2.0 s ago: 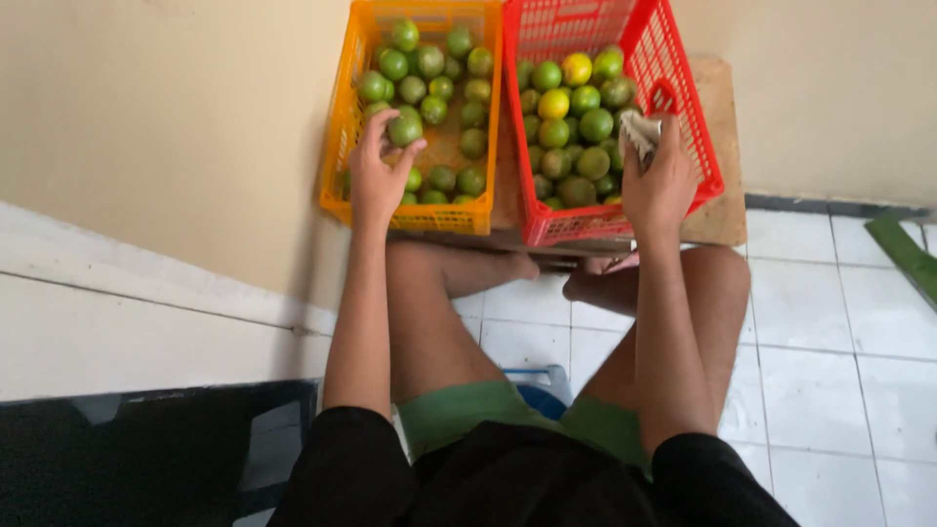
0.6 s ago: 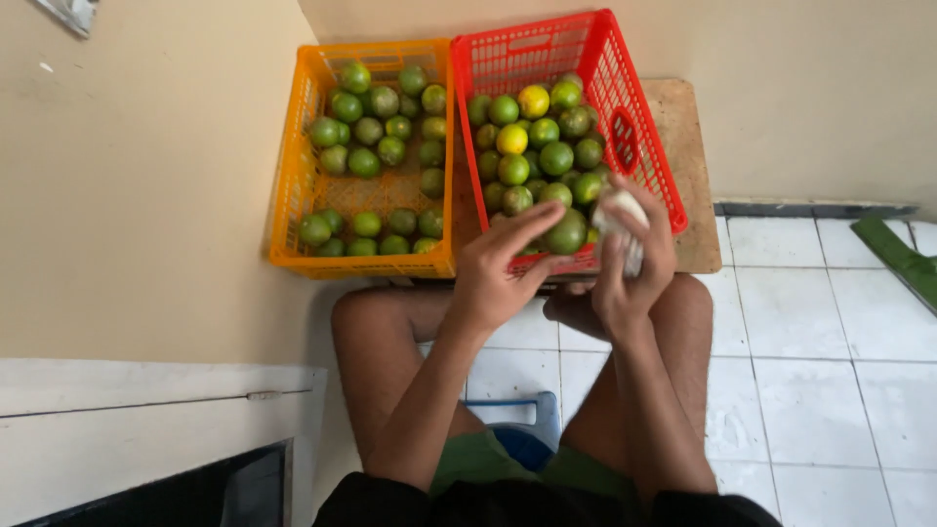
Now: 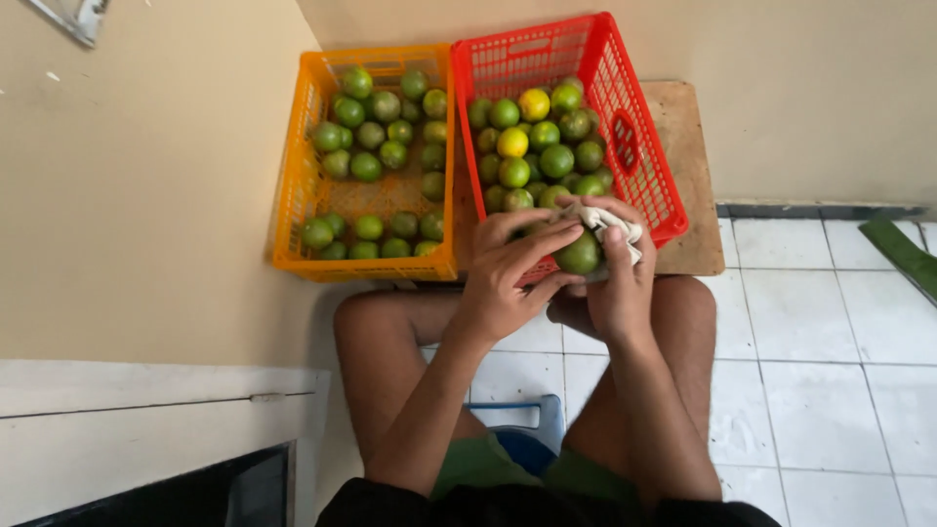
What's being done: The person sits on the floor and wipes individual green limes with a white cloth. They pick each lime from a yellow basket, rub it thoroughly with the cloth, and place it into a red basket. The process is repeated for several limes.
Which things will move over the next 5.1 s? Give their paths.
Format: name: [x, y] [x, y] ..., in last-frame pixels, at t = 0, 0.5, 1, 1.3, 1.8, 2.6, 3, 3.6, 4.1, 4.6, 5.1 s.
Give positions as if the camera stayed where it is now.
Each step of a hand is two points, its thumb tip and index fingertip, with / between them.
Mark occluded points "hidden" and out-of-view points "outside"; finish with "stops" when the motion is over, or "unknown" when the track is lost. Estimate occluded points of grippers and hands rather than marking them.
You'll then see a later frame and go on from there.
white cloth: [611, 230] [594, 250] [605, 257] [605, 230] [591, 252] [580, 249] [585, 240] [585, 231] [580, 245] [565, 255] [590, 244]
green lime: [578, 252] [566, 255] [573, 265] [576, 254] [560, 249] [552, 250] [544, 242] [552, 243] [553, 250] [541, 256] [546, 246]
left hand: [586, 274]/[583, 227] [569, 270]/[570, 243] [580, 281]/[580, 244] [581, 283]/[573, 238] [560, 260]/[555, 231] [555, 267]/[548, 237] [549, 267]/[531, 229] [557, 268]/[526, 226] [552, 263]/[548, 233] [547, 267]/[539, 248] [551, 273]/[533, 231]
right hand: [617, 226]/[595, 199] [565, 274]/[560, 229] [577, 281]/[580, 241] [615, 235]/[592, 205] [577, 277]/[575, 233] [565, 258]/[557, 221] [575, 245]/[566, 208] [598, 248]/[579, 200] [574, 245]/[561, 210] [540, 269]/[527, 251] [581, 245]/[565, 209]

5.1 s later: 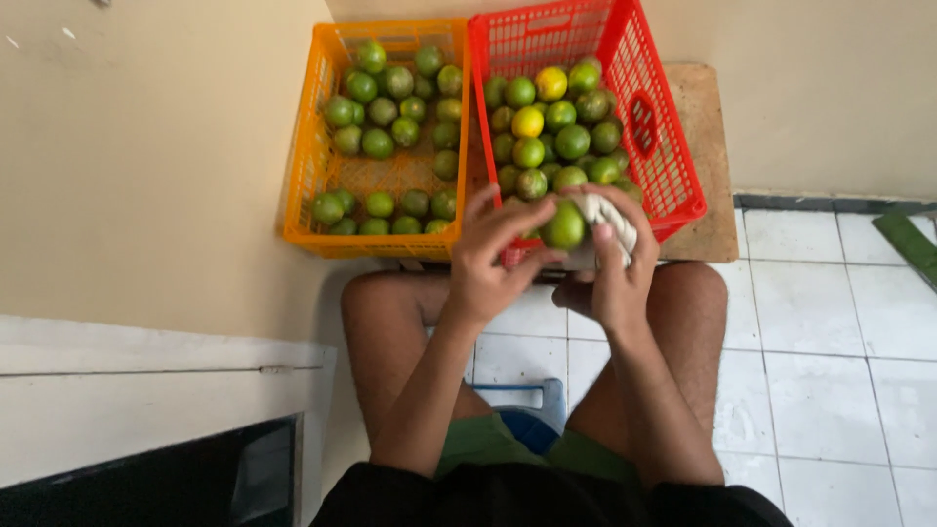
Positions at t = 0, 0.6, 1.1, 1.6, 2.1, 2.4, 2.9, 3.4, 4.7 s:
white cloth: [609, 224] [618, 229] [603, 233] [612, 247] [616, 225] [614, 243] [587, 240] [604, 219] [616, 215]
green lime: [564, 225] [578, 238] [570, 228] [585, 257] [578, 232] [584, 243] [566, 213] [574, 237] [588, 235]
left hand: [567, 254]/[552, 209] [578, 263]/[571, 222] [579, 243]/[568, 208] [585, 273]/[584, 241] [580, 258]/[568, 219] [583, 255]/[588, 226] [570, 238]/[553, 194] [588, 264]/[574, 223] [587, 259]/[581, 214]
right hand: [601, 225]/[584, 188] [604, 225]/[584, 195] [589, 256]/[574, 214] [598, 252]/[579, 224] [606, 220]/[585, 193] [601, 233]/[589, 198] [601, 232]/[584, 194] [619, 247]/[593, 192] [634, 202]/[592, 183]

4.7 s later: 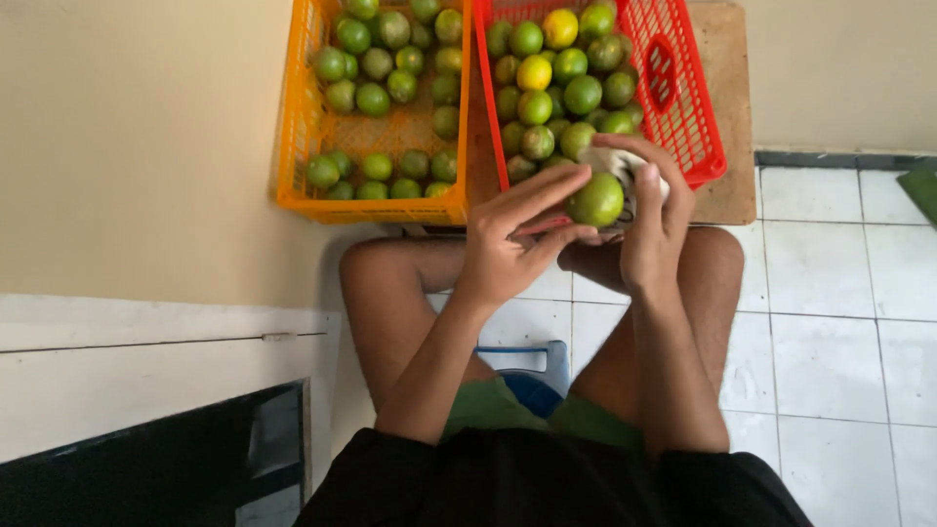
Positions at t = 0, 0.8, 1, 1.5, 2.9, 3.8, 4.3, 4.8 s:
white cloth: [627, 176] [614, 210] [634, 193] [633, 164] [642, 113] [641, 112] [645, 106] [644, 115]
green lime: [596, 199] [591, 186] [597, 194] [579, 182] [523, 185] stops
yellowish-green lime: [376, 167] [376, 167] [376, 167] [376, 167] [376, 167] [379, 173] [374, 159] [354, 152]
left hand: [594, 225]/[588, 176] [605, 216]/[583, 176] [603, 214]/[593, 150] [593, 222]/[567, 157] [402, 181]/[375, 172] [395, 192]/[381, 153] [395, 165]/[378, 152] [378, 154]/[360, 143]
right hand: [647, 161]/[602, 140] [583, 222]/[586, 192] [633, 210]/[629, 162] [633, 153]/[607, 131] [641, 105]/[643, 85] [646, 107]/[636, 110] [646, 102]/[646, 98] [640, 113]/[638, 106]

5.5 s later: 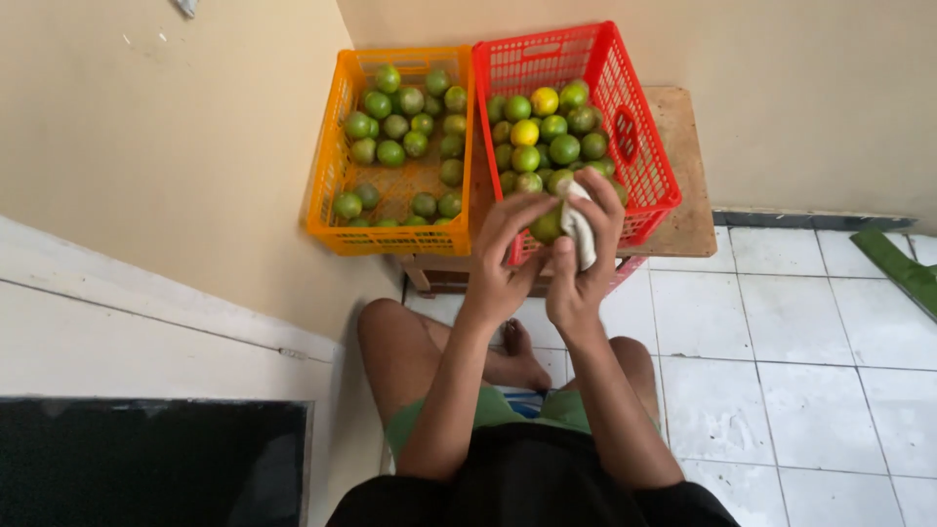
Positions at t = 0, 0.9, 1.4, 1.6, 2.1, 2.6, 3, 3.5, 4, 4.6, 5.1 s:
white cloth: [580, 222] [570, 256] [569, 253] [579, 250] [569, 248] [584, 237] [570, 241] [558, 252] [569, 256] [558, 264] [578, 236]
yellowish-green lime: [548, 222] hidden hidden [550, 245] [539, 241] [551, 245] [539, 237] [536, 243] [534, 250] [542, 250] [549, 251]
left hand: [561, 243]/[554, 200] [552, 268]/[554, 229] [551, 267]/[554, 227] [558, 265]/[552, 221] [545, 260]/[545, 220] [559, 267]/[553, 219] [551, 259]/[542, 214] [545, 255]/[540, 220] [556, 261]/[543, 222] [553, 269]/[549, 235] [559, 271]/[552, 228]
right hand: [567, 239]/[569, 194] [546, 262]/[538, 238] [535, 266]/[527, 244] [565, 250]/[551, 221] [557, 242]/[544, 212] [588, 239]/[561, 209] [549, 251]/[544, 218] [525, 257]/[525, 233] [546, 263]/[539, 234] [531, 268]/[525, 247] [578, 235]/[554, 204]

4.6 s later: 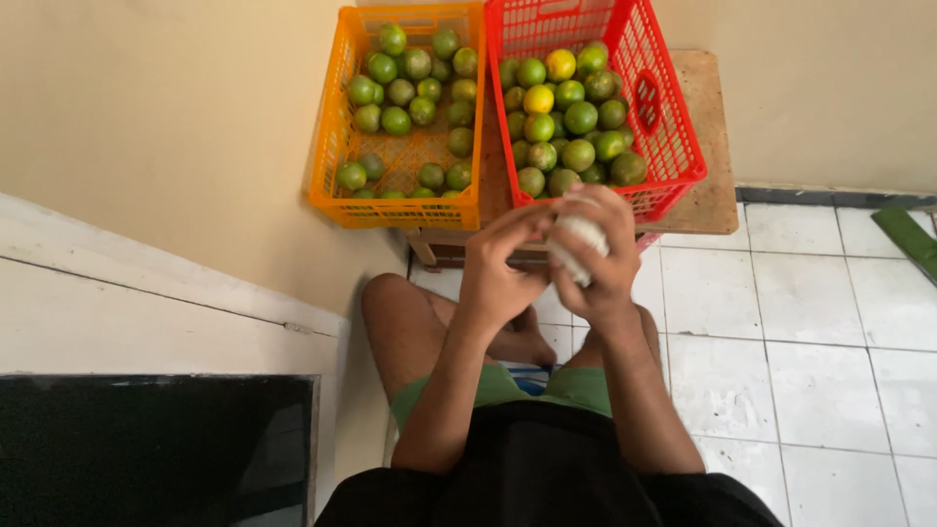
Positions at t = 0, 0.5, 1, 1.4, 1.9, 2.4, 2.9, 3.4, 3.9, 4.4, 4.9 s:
white cloth: [577, 246] [599, 215] [599, 214] [602, 225] [611, 227] [601, 213] [600, 225] [597, 214] [594, 234] [599, 225] [581, 248]
yellowish-green lime: [560, 231] [567, 231] [560, 221] [555, 220] [579, 233] [570, 212] [567, 221] [561, 219] [565, 228] [560, 225] [556, 222]
left hand: [569, 250]/[568, 214] [576, 253]/[572, 207] [563, 242]/[556, 189] [561, 244]/[547, 192] [579, 258]/[575, 213] [572, 239]/[554, 199] [574, 241]/[566, 206] [564, 246]/[548, 200] [573, 253]/[568, 215] [559, 249]/[548, 209] [559, 258]/[553, 233]
right hand: [548, 250]/[542, 226] [601, 215]/[573, 180] [590, 215]/[568, 188] [586, 226]/[566, 192] [599, 232]/[595, 186] [621, 231]/[602, 173] [593, 224]/[580, 177] [595, 212]/[568, 187] [567, 225]/[577, 186] [595, 229]/[567, 194] [550, 256]/[543, 217]

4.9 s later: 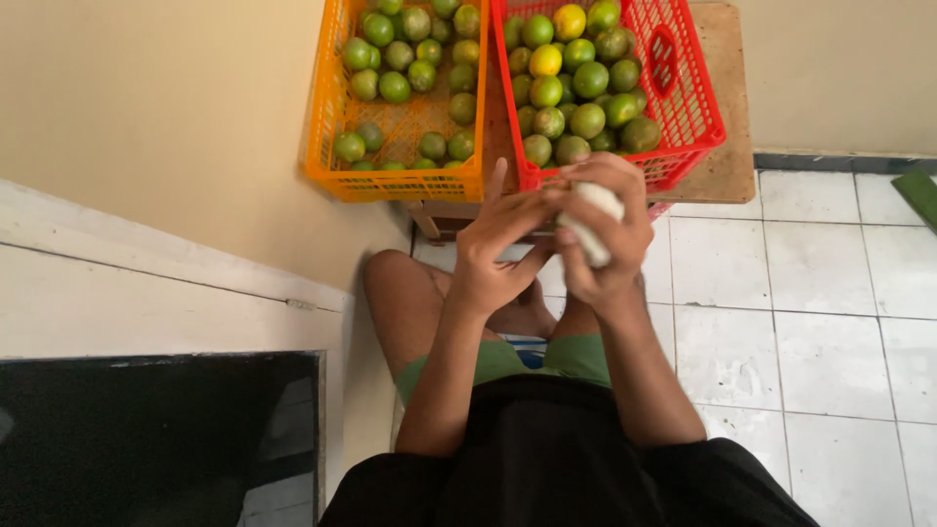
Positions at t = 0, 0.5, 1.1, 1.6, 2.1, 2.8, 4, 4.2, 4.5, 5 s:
white cloth: [591, 221] [593, 192] [621, 174] [614, 182] [635, 200] [592, 183] [601, 203] [600, 192] [594, 189] [585, 205]
yellowish-green lime: [564, 194] [560, 191] [588, 198] [576, 201] [597, 216] [585, 204] [571, 204] [568, 199] [565, 197] hidden
left hand: [567, 232]/[562, 206] [566, 214]/[545, 178] [595, 223]/[576, 169] [581, 225]/[574, 178] [601, 242]/[599, 207] [595, 229]/[577, 192] [579, 217]/[576, 179] [575, 220]/[560, 174] [587, 225]/[538, 151] [565, 229]/[544, 164]
right hand: [559, 231]/[550, 189] [595, 198]/[571, 150] [630, 181]/[598, 145] [623, 185]/[590, 145] [628, 202]/[605, 153] [629, 184]/[574, 157] [582, 213]/[580, 169] [610, 188]/[577, 160] [602, 189]/[565, 162] [557, 212]/[559, 178]

